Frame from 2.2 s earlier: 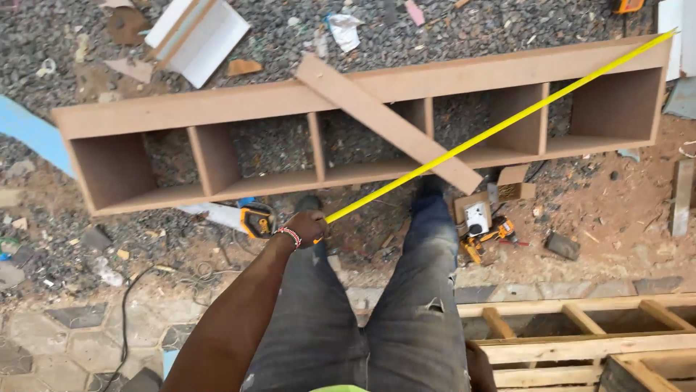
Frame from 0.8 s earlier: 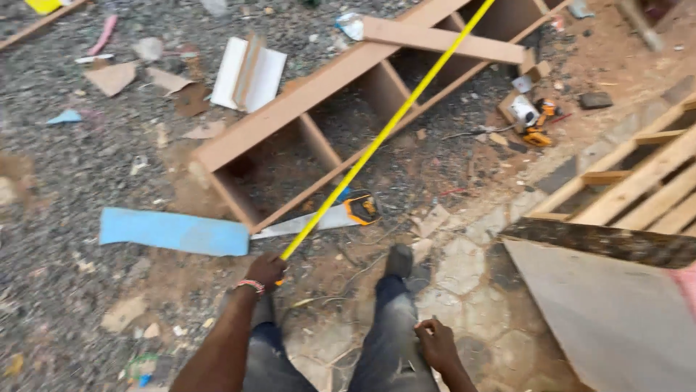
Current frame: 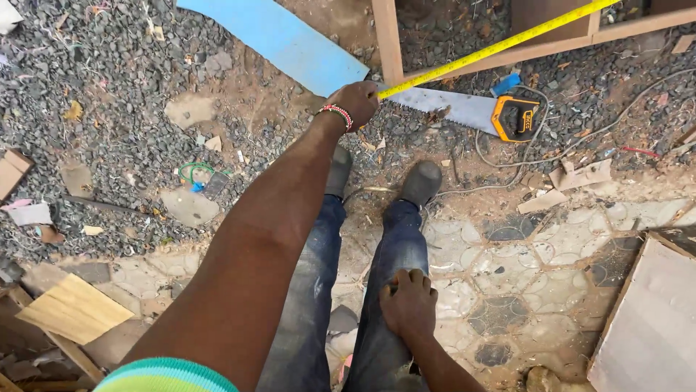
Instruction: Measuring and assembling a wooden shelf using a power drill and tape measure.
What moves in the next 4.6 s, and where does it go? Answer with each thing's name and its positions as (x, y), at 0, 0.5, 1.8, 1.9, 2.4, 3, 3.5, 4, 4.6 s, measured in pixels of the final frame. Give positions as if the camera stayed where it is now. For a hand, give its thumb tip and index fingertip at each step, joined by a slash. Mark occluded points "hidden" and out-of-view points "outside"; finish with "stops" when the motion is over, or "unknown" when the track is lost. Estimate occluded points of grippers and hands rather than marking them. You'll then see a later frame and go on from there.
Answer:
orange tape measure with yellow blade: (364, 103) (364, 98) (356, 106) (360, 103) (359, 106) (364, 105) (373, 98) (373, 99) (376, 145)
left hand: (375, 97)/(379, 94) (391, 94)/(373, 102) (386, 98)/(376, 104) (386, 98)/(376, 104) (385, 92)/(364, 111) (390, 92)/(370, 110) (394, 92)/(381, 102) (395, 92)/(383, 94) (379, 140)/(393, 139)
right hand: (387, 288)/(394, 286) (391, 289)/(397, 287) (386, 284)/(395, 278) (383, 282)/(397, 272) (380, 255)/(391, 266) (383, 259)/(397, 270) (398, 277)/(404, 274) (400, 281)/(406, 280) (402, 277)/(410, 279)

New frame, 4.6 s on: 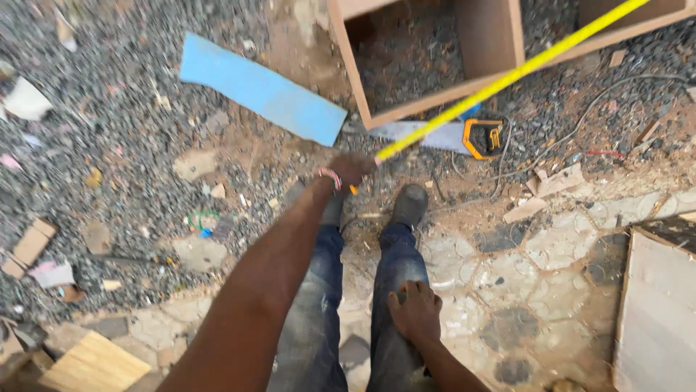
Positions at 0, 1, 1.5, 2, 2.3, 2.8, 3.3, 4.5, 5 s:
orange tape measure with yellow blade: (357, 176) outside outside outside outside (682, 18) (648, 25) (636, 30) (638, 29)
left hand: (359, 172)/(371, 169) outside outside outside outside outside/(529, 8) (536, 11)/(533, 8) (531, 16)/(527, 15) (531, 15)/(530, 13)
right hand: (391, 293)/(400, 295) (621, 354)/(596, 352) (671, 360)/(651, 358) outside outside outside/(687, 19) (648, 2)/(643, 25) (632, 11)/(631, 27) (635, 11)/(634, 27)

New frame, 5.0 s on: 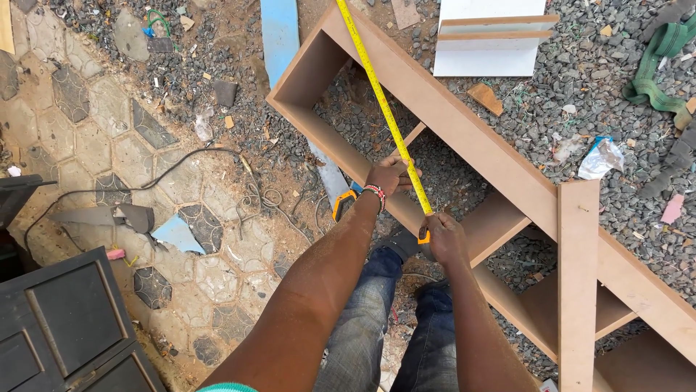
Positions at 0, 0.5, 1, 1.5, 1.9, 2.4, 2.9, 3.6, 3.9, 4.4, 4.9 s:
orange tape measure with yellow blade: (426, 231) (443, 258) outside outside outside outside outside outside stops
left hand: (407, 158)/(413, 160) (410, 175)/(409, 179) (405, 277)/(401, 273) (504, 371)/(487, 357) outside outside outside outside outside stops
right hand: (427, 216)/(421, 225) (441, 242)/(437, 250) (540, 385)/(527, 387) outside outside outside outside outside outside outside outside

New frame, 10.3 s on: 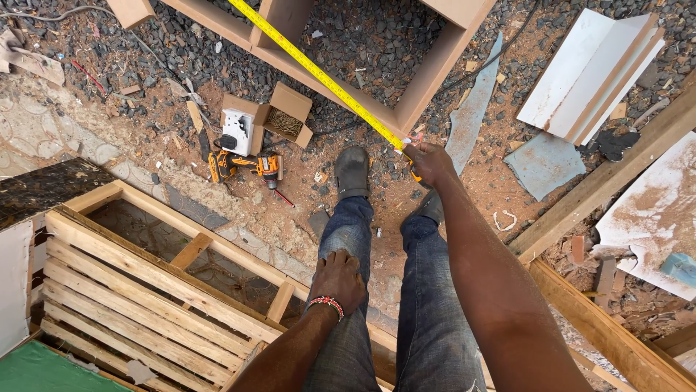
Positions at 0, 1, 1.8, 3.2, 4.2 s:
orange tape measure with yellow blade: (415, 164) (357, 160) (314, 126) (510, 264) (156, 214)
left hand: (358, 278)/(356, 274) (336, 263)/(333, 252) (303, 235)/(304, 235) (300, 247)/(303, 240) (157, 205)/(161, 204)
right hand: (403, 152)/(403, 160) (331, 157)/(349, 130) (284, 119)/(310, 90) (485, 242)/(506, 225) (243, 158)/(253, 161)

